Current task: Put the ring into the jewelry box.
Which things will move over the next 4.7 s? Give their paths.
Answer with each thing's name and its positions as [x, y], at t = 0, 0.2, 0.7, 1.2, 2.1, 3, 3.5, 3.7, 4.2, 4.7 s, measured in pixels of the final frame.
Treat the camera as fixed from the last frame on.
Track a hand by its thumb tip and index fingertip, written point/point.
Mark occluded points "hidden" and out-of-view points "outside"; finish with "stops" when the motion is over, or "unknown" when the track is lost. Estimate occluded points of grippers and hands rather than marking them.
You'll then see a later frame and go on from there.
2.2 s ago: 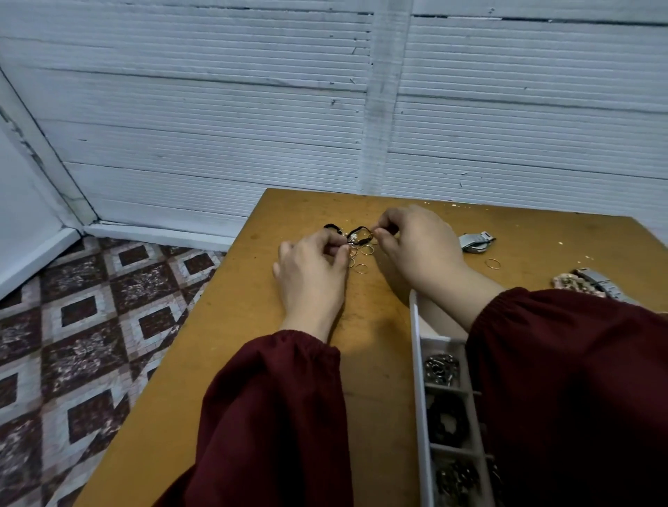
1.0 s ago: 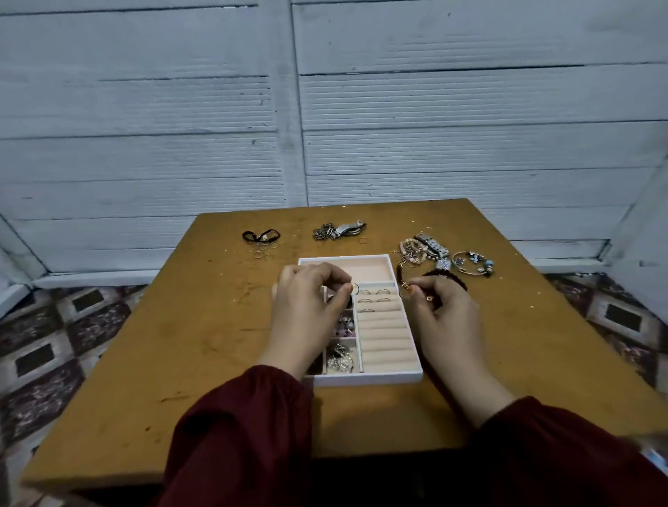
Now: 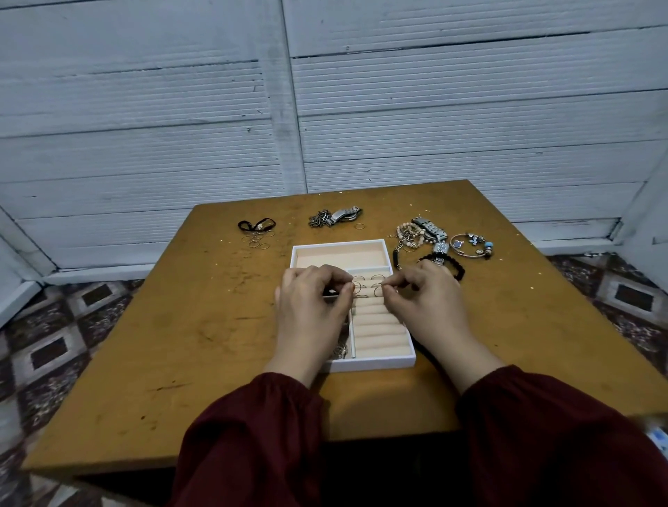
thin gold ring: [356, 287] [356, 288] [355, 288] [355, 289] [364, 301] [363, 304] [362, 306] [362, 306] [362, 306] hidden
left hand: [349, 283]/[351, 279] [350, 282]/[351, 279] [348, 282]/[350, 279] [349, 282]/[352, 278] [360, 301]/[359, 297] [358, 307]/[360, 305] [349, 286]/[353, 284] [347, 283]/[352, 281] [307, 276]/[313, 272] [234, 275]/[241, 265]
right hand: [383, 286]/[383, 287] [383, 289]/[382, 288] [382, 285]/[387, 290] [395, 277]/[394, 280] [413, 319]/[406, 287] [416, 319]/[407, 289] [415, 319]/[407, 288] [418, 319]/[405, 292] [395, 282]/[384, 272] [301, 246]/[288, 242]

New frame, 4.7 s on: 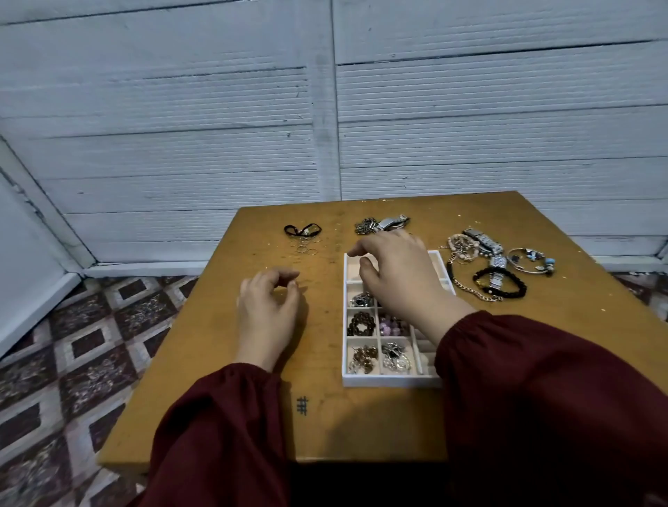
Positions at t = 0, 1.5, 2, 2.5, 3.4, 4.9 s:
left hand: [292, 280]/[299, 271] [297, 238]/[294, 240] [299, 241]/[297, 240] [301, 246]/[300, 242] [310, 251]/[301, 251] [311, 254]/[302, 254]
right hand: [362, 255]/[347, 250] [308, 247]/[311, 246] stops

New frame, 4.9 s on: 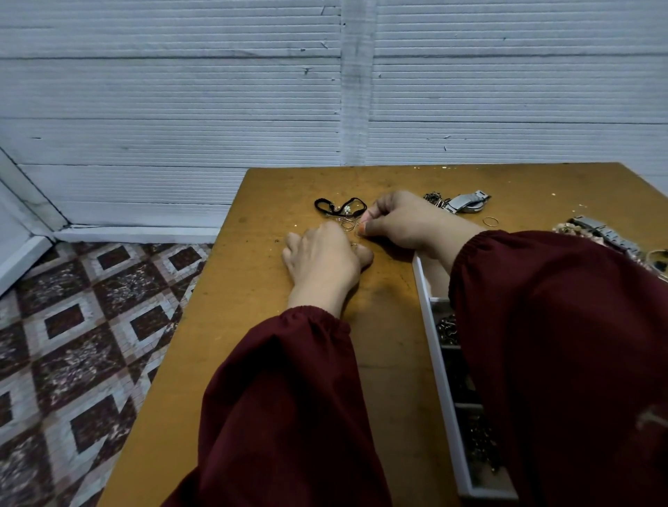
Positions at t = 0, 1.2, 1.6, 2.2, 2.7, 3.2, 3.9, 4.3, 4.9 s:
thin gold ring: [354, 246] [353, 247] hidden hidden hidden hidden [372, 253] [430, 283] [595, 344]
thin gold ring: [357, 230] [358, 227] [359, 226] [360, 229] [358, 228] [359, 227] [374, 189] [451, 238] [637, 330]
left hand: [361, 245]/[345, 243] [357, 245]/[346, 231] [357, 248]/[343, 240] [355, 249]/[336, 252] [356, 250]/[338, 255] [356, 247]/[343, 241] [369, 262]/[367, 252] [432, 293]/[427, 280] [581, 353]/[600, 338]
right hand: [359, 233]/[361, 231] [361, 229]/[366, 228] [360, 228]/[363, 226] [361, 227]/[364, 225] [359, 228]/[364, 226] [363, 228]/[364, 225] [378, 186]/[383, 184] [453, 237]/[463, 236] [647, 334]/[664, 332]

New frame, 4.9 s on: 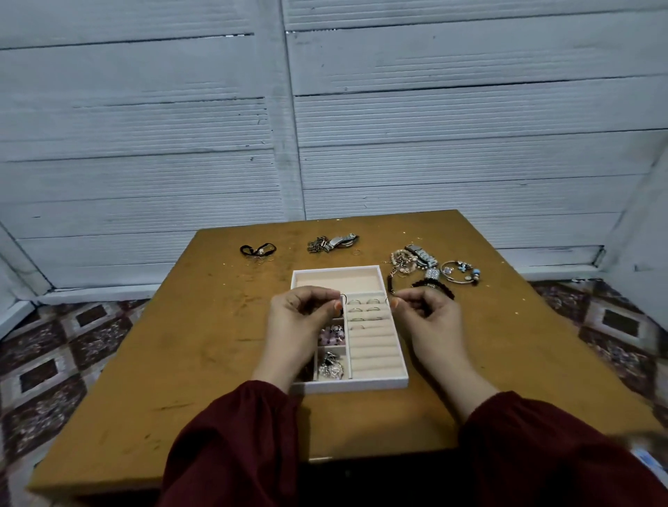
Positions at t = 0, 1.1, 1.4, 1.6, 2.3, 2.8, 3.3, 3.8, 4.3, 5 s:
thin gold ring: [342, 300] [347, 307] [346, 307] [346, 307] [345, 309] [355, 325] [360, 333] stops
thin gold ring: [390, 299] [377, 325] stops
left hand: [340, 307]/[340, 295] [341, 312]/[345, 302] [341, 312]/[344, 303] [339, 312]/[343, 303] [339, 313]/[343, 304] [350, 323]/[360, 318] [357, 331]/[366, 327] [352, 331]/[365, 329] [348, 325]/[358, 320] [320, 299]/[330, 285]
right hand: [393, 300]/[394, 296] [381, 322]/[382, 321] [386, 326]/[380, 323] [388, 324]/[381, 322] [380, 318]/[389, 310] [402, 300]/[400, 308] [403, 299]/[402, 309] [403, 300]/[401, 308] [404, 302]/[400, 307] [391, 308]/[391, 303]

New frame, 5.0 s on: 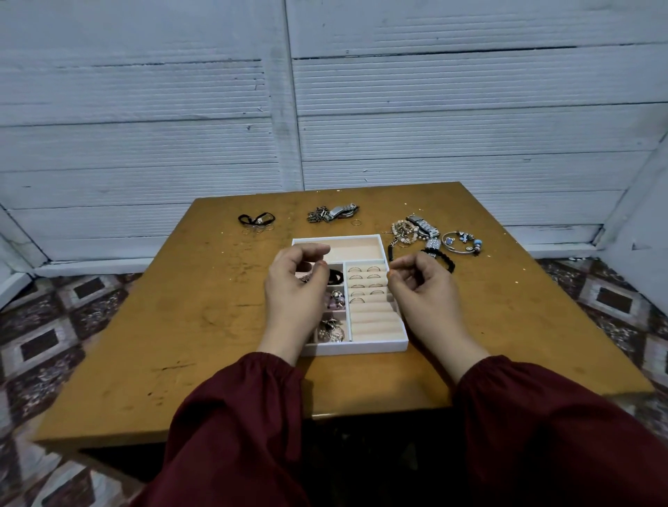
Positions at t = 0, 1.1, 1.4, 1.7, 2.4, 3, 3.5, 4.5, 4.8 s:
thin metal ring: hidden [257, 228] [257, 228] [257, 228] [257, 228] [254, 222] [256, 217] [329, 257] [355, 283]
thin metal ring: hidden [267, 227] [267, 227] [266, 226] [264, 224] [270, 225] [272, 220] [360, 253] [384, 287]
left hand: [319, 263]/[329, 247] [233, 227]/[232, 220] [257, 220]/[251, 218] [259, 223]/[247, 220] [260, 223]/[251, 224] [246, 211]/[247, 218] [247, 211]/[250, 217] [321, 248]/[324, 253] [346, 275]/[347, 280]
right hand: [391, 273]/[391, 268] [268, 219]/[267, 217] [270, 220]/[272, 218] [267, 222]/[271, 219] [269, 227]/[268, 222] [271, 226]/[269, 221] [281, 220]/[273, 214] [364, 253]/[364, 248] [389, 286]/[387, 280]

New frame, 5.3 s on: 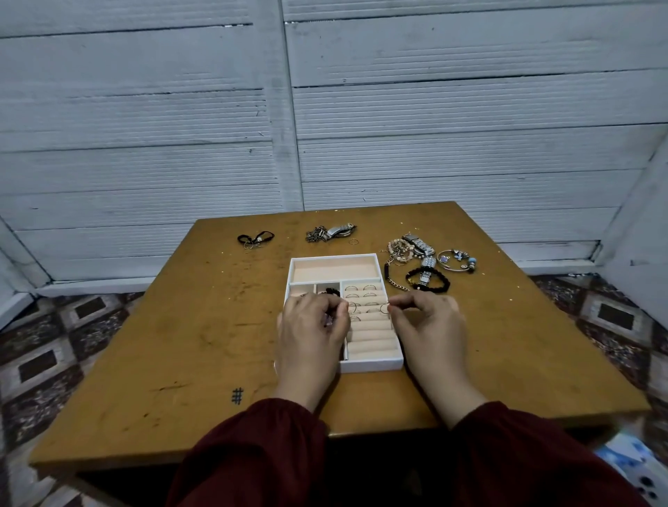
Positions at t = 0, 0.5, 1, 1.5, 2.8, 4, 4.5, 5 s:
thin metal ring: [352, 307] [352, 309] [352, 310] [352, 311] [356, 326] stops
thin metal ring: [385, 309] [375, 314] [372, 318] [372, 320] [376, 319] [376, 319] [376, 319] hidden
left hand: [343, 305]/[343, 307] [344, 304]/[345, 310] [344, 305]/[344, 313] [345, 306]/[345, 312] [353, 314]/[352, 316] [352, 311]/[354, 312] [345, 304]/[350, 305] [323, 285]/[328, 280]
right hand: [390, 307]/[388, 303] [384, 310]/[378, 308] [389, 315]/[375, 314] [388, 315]/[372, 314] [399, 324]/[397, 299] [398, 324]/[396, 300] [403, 325]/[400, 307] [363, 276]/[356, 271]

